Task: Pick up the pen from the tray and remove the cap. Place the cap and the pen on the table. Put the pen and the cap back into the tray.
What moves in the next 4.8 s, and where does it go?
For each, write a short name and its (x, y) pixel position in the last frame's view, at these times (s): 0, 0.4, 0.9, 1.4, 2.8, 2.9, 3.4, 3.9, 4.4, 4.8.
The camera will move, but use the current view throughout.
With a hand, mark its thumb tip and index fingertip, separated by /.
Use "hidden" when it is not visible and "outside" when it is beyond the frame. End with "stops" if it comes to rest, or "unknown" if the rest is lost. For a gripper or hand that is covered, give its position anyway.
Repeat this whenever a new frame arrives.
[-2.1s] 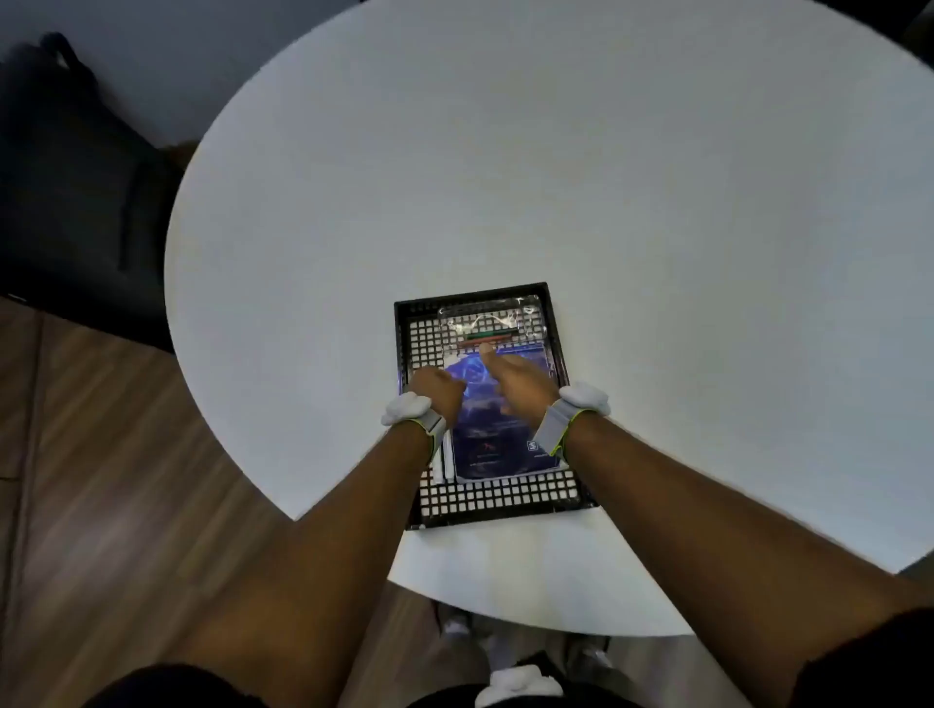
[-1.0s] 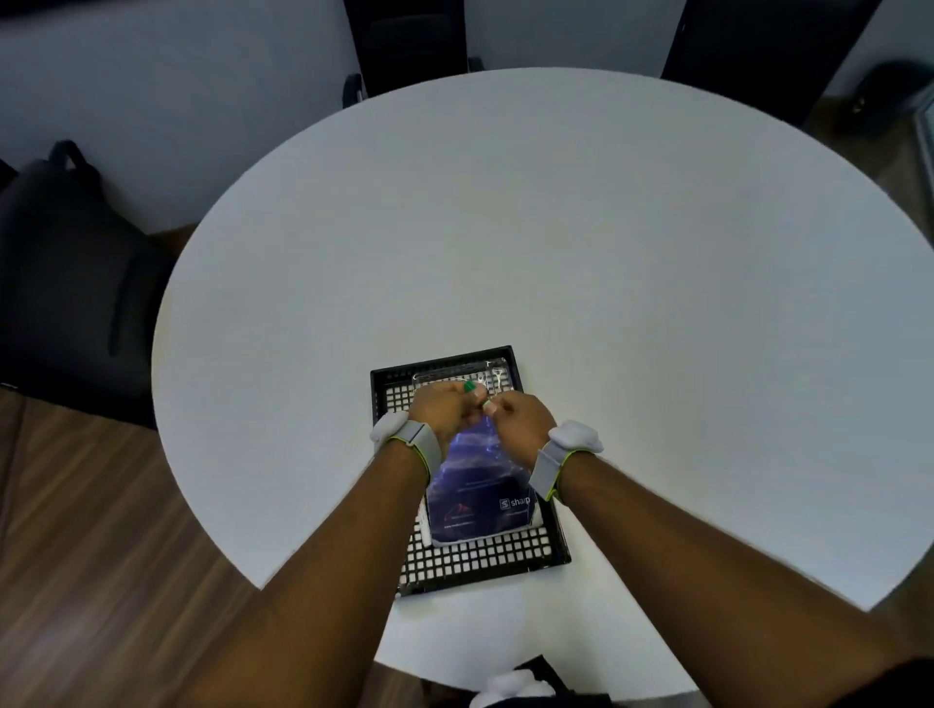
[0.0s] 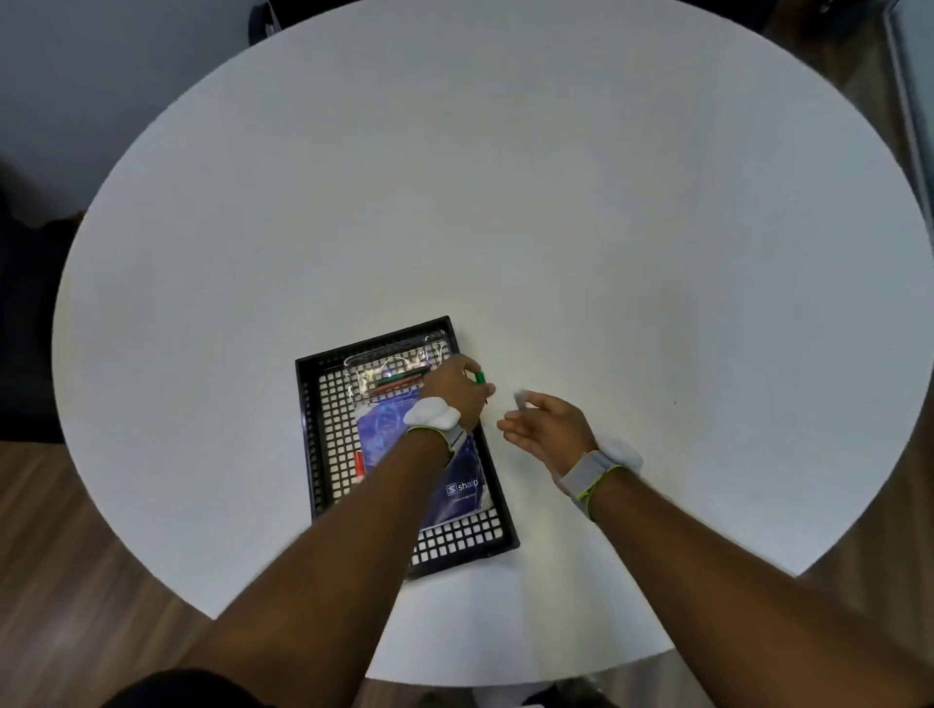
white marker pen with green tip: (521, 403) (562, 388) (560, 389) (578, 393) hidden hidden hidden hidden (493, 414) (508, 422)
green marker cap: (480, 378) (500, 382) (522, 386) (534, 401) hidden hidden hidden hidden (486, 409) (486, 409)
thin dark green pen-like stick: hidden hidden hidden hidden (443, 362) (425, 358) (403, 364) (406, 358) (434, 353) (442, 361)
left hand: (494, 383)/(480, 372) (504, 386)/(499, 375) (518, 388)/(515, 385) (515, 403)/(517, 407) (428, 368)/(441, 363) (409, 364)/(418, 357) (381, 372)/(386, 377) (377, 367)/(382, 365) (434, 371)/(430, 332) (453, 375)/(436, 338)
right hand: (518, 413)/(513, 401) (541, 396)/(548, 421) (551, 389)/(555, 407) (574, 378)/(567, 397) (458, 365)/(445, 354) (436, 360)/(426, 359) (423, 360)/(417, 359) (432, 344)/(421, 333) (506, 413)/(498, 395) (530, 418)/(523, 412)

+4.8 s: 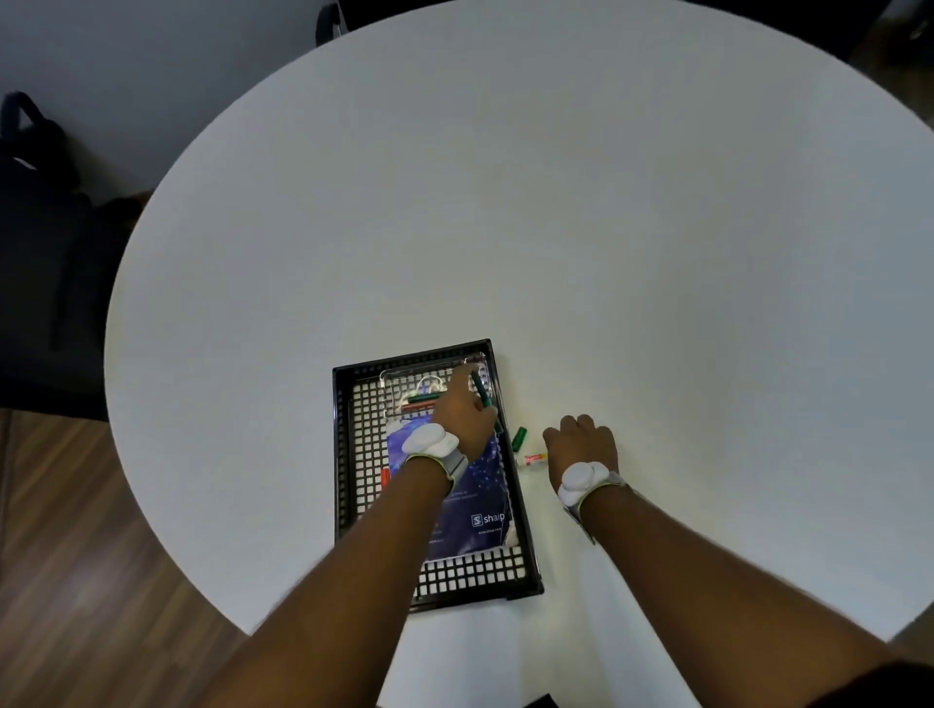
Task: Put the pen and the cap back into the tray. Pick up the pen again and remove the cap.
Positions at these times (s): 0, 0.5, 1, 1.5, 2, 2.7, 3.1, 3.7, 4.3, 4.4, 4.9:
white marker pen with green tip: (541, 458) (537, 437) (538, 445) (539, 437) (563, 438) (577, 429) (563, 439) (527, 464) (503, 478) (496, 467) (457, 481)
green marker cap: (520, 438) (520, 438) (520, 438) (520, 438) (530, 424) (545, 403) (535, 399) (499, 423) (480, 432) (478, 429) (452, 452)
left hand: (490, 406)/(477, 366) (491, 401)/(469, 369) (496, 403)/(476, 365) (525, 417)/(528, 400) (520, 435)/(519, 429) (557, 400)/(558, 409) (553, 412)/(552, 416) (521, 439)/(505, 451) (502, 447)/(478, 452) (496, 444)/(480, 449) (437, 449)/(451, 463)
right hand: (564, 458)/(558, 450) (548, 445)/(546, 446) (545, 454)/(545, 456) (534, 444)/(532, 438) (564, 445)/(561, 441) (579, 430)/(578, 454) (569, 432)/(566, 461) (509, 463)/(515, 468) (477, 472)/(490, 461) (471, 461)/(477, 449) (457, 482)/(449, 502)

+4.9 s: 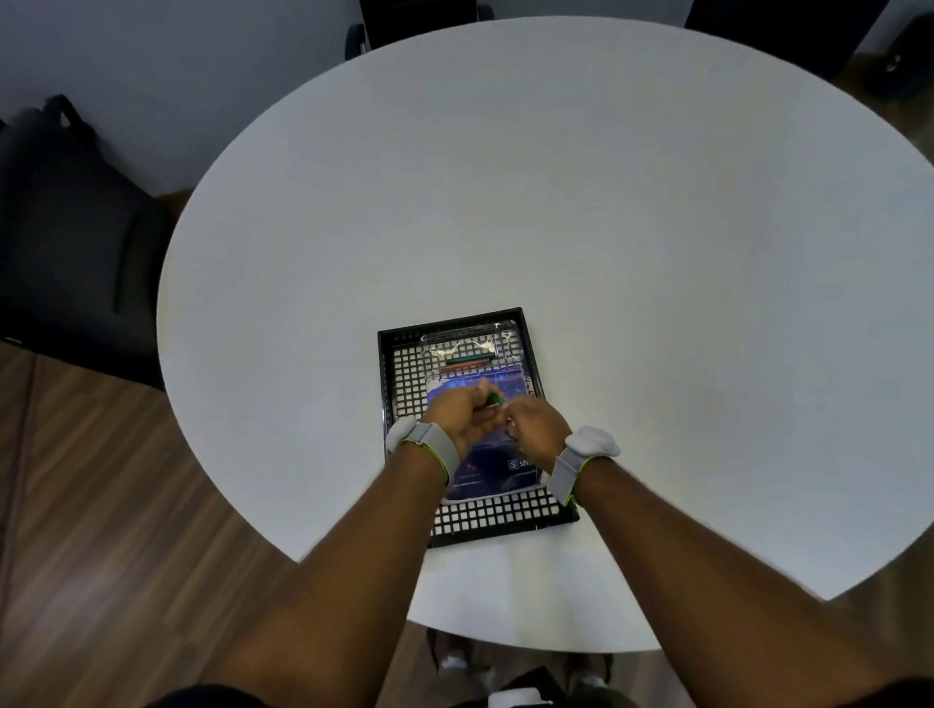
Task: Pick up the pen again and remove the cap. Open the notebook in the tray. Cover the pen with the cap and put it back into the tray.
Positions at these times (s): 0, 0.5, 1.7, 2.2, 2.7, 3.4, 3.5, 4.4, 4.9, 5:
white marker pen with green tip: (506, 410) (518, 438) (528, 414) (515, 398) (518, 399) (543, 409) (535, 407) (491, 436) (493, 437) (500, 453)
green marker cap: (495, 397) hidden hidden hidden hidden hidden hidden (466, 415) (476, 410) (483, 408)
left hand: (486, 387)/(499, 399) (507, 499)/(490, 467) (423, 363)/(422, 375) (415, 348)/(417, 356) (422, 347)/(425, 352) (478, 431)/(470, 434) (486, 457)/(477, 450) (464, 402)/(465, 415) (489, 421)/(483, 412) (489, 425)/(484, 404)
right hand: (506, 412)/(501, 426) (523, 409)/(515, 401) (506, 415)/(503, 426) (504, 398)/(508, 404) (512, 402)/(514, 410) (523, 412)/(528, 396) (507, 438)/(520, 401) (494, 465)/(479, 472) (490, 462)/(483, 470) (487, 448)/(481, 455)

